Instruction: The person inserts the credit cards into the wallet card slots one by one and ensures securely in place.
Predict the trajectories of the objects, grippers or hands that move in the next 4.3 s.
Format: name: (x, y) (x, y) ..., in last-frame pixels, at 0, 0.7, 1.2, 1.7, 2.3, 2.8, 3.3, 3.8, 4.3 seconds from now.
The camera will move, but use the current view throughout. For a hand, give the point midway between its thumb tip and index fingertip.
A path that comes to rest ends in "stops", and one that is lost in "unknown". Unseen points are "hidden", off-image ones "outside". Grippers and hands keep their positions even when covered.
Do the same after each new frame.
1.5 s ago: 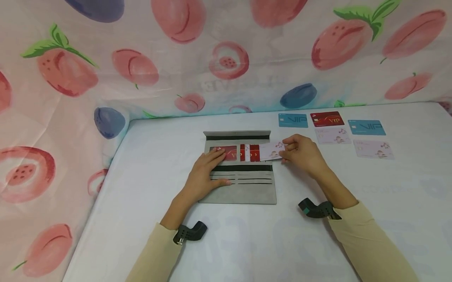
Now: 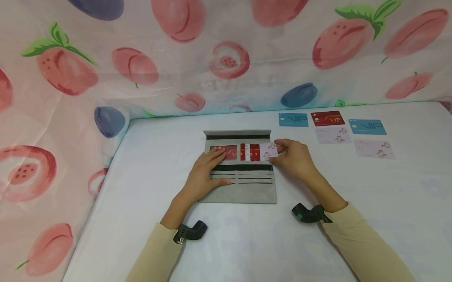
right hand: (274, 151) (272, 152) (272, 153) (273, 154) (269, 154) (266, 154) (266, 154) (261, 151) (292, 140)

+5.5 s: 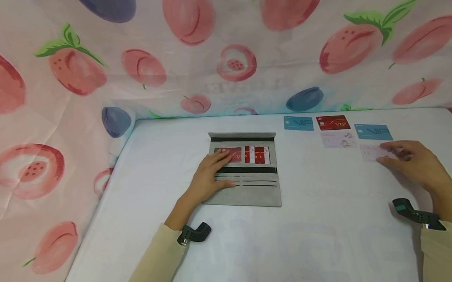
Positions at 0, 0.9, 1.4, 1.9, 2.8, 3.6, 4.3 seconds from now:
pale pink floral card: (379, 154) (378, 153) (385, 152) (369, 148) (336, 141) (295, 146) (287, 151)

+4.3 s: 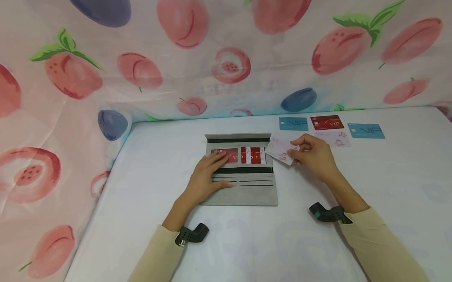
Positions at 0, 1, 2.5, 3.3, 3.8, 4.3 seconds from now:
pale pink floral card: (282, 150) (277, 155) (275, 155) stops

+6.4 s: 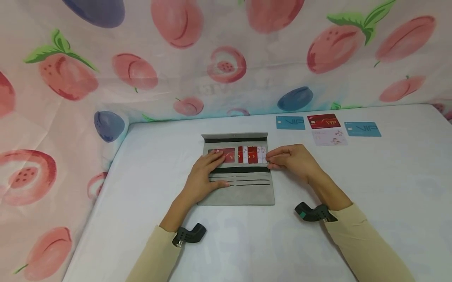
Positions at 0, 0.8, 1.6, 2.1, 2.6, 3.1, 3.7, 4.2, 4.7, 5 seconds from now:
pale pink floral card: (329, 138) (329, 138) (329, 138) (328, 137) (328, 137) (335, 137) (313, 134) (267, 145) (246, 149) (238, 151)
left hand: (228, 169) (218, 171) (211, 179) stops
right hand: (269, 158) (322, 135) (331, 137) (335, 136) (332, 136) (340, 136) (322, 132) (277, 141) (257, 145) (250, 147)

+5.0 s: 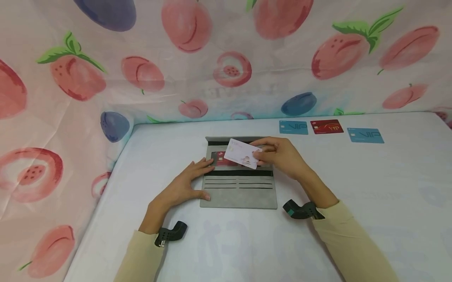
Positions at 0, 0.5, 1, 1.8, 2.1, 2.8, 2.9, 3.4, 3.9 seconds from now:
pale pink floral card: (242, 154) (229, 165) (226, 173) (224, 175) (223, 175) (221, 177) stops
right hand: (253, 150) (239, 160) (234, 168) (233, 169) (232, 170) (231, 171) stops

